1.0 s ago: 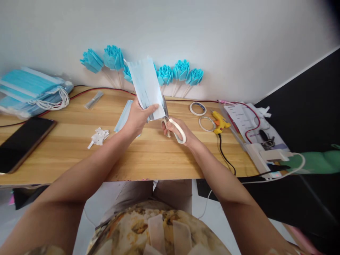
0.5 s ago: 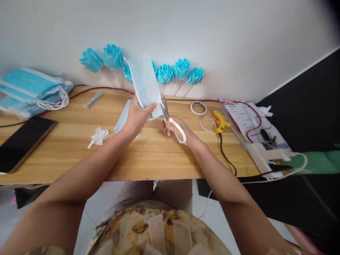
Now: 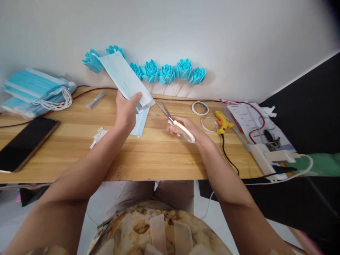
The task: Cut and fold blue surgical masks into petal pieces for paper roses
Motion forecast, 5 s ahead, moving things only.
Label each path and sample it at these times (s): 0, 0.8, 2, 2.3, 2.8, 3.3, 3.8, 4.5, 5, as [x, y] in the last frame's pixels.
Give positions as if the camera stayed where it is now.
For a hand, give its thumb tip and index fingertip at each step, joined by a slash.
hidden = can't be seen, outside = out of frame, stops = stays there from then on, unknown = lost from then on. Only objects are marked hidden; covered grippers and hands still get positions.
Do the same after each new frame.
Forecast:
light blue surgical mask: [125, 79] [144, 85] [154, 91] [154, 91] [153, 90] [153, 91] [150, 92] [154, 98] [151, 96]
left hand: [144, 92]/[134, 83] [158, 102]/[149, 94] [165, 110]/[156, 100] [165, 110]/[155, 100] [164, 111]/[153, 101] [165, 111]/[155, 102] [160, 104]/[151, 95] [165, 109]/[156, 101] [162, 104]/[155, 101]
right hand: [166, 128]/[162, 122] [163, 125]/[161, 123] [167, 120]/[168, 127] [167, 119]/[169, 128] [165, 121]/[169, 128] [162, 122]/[169, 128] [163, 122]/[166, 127] [168, 120]/[167, 127] [167, 121]/[165, 127]

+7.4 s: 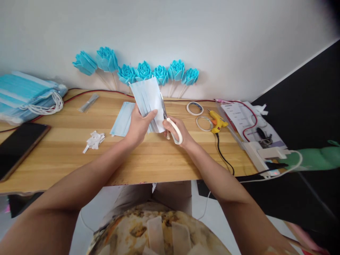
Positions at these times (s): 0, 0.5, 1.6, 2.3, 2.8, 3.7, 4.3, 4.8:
light blue surgical mask: [149, 102] [149, 102] [148, 102] [148, 106] [147, 106] [135, 97] [140, 100] [149, 105]
left hand: [158, 110]/[149, 104] [158, 110]/[149, 103] [156, 108]/[148, 101] [154, 106]/[146, 97] [154, 106]/[147, 100] [142, 96]/[131, 88] [148, 99]/[138, 94] [157, 106]/[146, 99]
right hand: [161, 120]/[164, 128] [160, 121]/[165, 129] [157, 123]/[165, 129] [157, 125]/[160, 129] [159, 124]/[161, 129] [157, 128]/[158, 132] [157, 126]/[160, 131] [161, 122]/[162, 128]

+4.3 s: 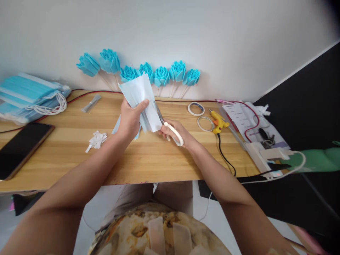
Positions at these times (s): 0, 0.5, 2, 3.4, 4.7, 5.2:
light blue surgical mask: [142, 101] [150, 106] [153, 109] [153, 110] [151, 115] [152, 116]
left hand: [150, 100]/[140, 94] [158, 107]/[148, 100] [160, 108]/[151, 103] [160, 110]/[152, 104] [155, 104]/[142, 89] unknown

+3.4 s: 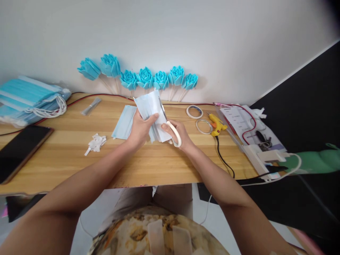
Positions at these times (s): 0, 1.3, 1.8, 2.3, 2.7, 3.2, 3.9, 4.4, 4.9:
light blue surgical mask: [152, 113] [150, 117] [151, 119] [152, 121] [153, 122] stops
left hand: [159, 114]/[151, 107] [155, 107]/[142, 92] unknown

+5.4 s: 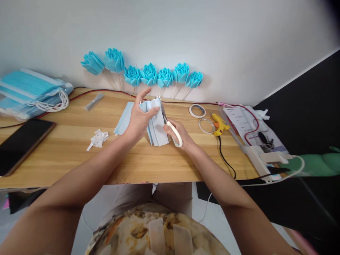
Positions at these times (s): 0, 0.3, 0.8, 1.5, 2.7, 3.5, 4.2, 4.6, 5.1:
light blue surgical mask: [155, 122] [156, 124] [157, 125] [157, 125] [158, 109] [145, 98] [130, 89] [132, 90] [133, 91]
white-handled scissors: [169, 125] [169, 124] [170, 125] [169, 124] [181, 116] [171, 122] [169, 124] stops
narrow blue mask edge strip: hidden hidden hidden hidden [172, 124] [163, 128] [159, 126] [157, 123] [152, 122]
left hand: [160, 107]/[150, 89] [163, 110]/[153, 92] [163, 111]/[154, 93] [164, 111]/[154, 93] [156, 109]/[152, 94] [160, 107]/[159, 99] [139, 86]/[147, 92] [142, 86]/[147, 90] unknown
right hand: [159, 127]/[164, 130] [160, 126]/[159, 126] [159, 126]/[159, 125] [159, 127]/[164, 129] [177, 111]/[176, 123] [168, 116]/[159, 121] [164, 124]/[156, 122] [163, 125]/[159, 128] [164, 127]/[156, 123]

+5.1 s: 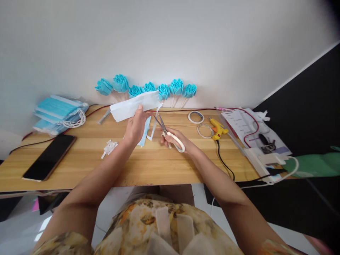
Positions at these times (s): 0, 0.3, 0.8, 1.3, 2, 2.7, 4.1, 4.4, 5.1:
light blue surgical mask: [137, 108] [137, 108] [139, 109] [137, 110] [149, 115] [138, 113] [138, 119] stops
white-handled scissors: [168, 134] [167, 134] [166, 127] [176, 118] [181, 115] [179, 115] [164, 131] [163, 133] [165, 130]
narrow blue mask edge strip: [153, 132] [153, 125] [147, 119] [208, 105] hidden hidden hidden hidden hidden
right hand: [163, 136]/[157, 132] [162, 134]/[155, 130] [160, 126]/[154, 123] [164, 118]/[168, 114] [168, 120]/[175, 110] [167, 117]/[170, 111] [154, 135]/[154, 130] [154, 137]/[152, 131] [155, 133]/[154, 128]

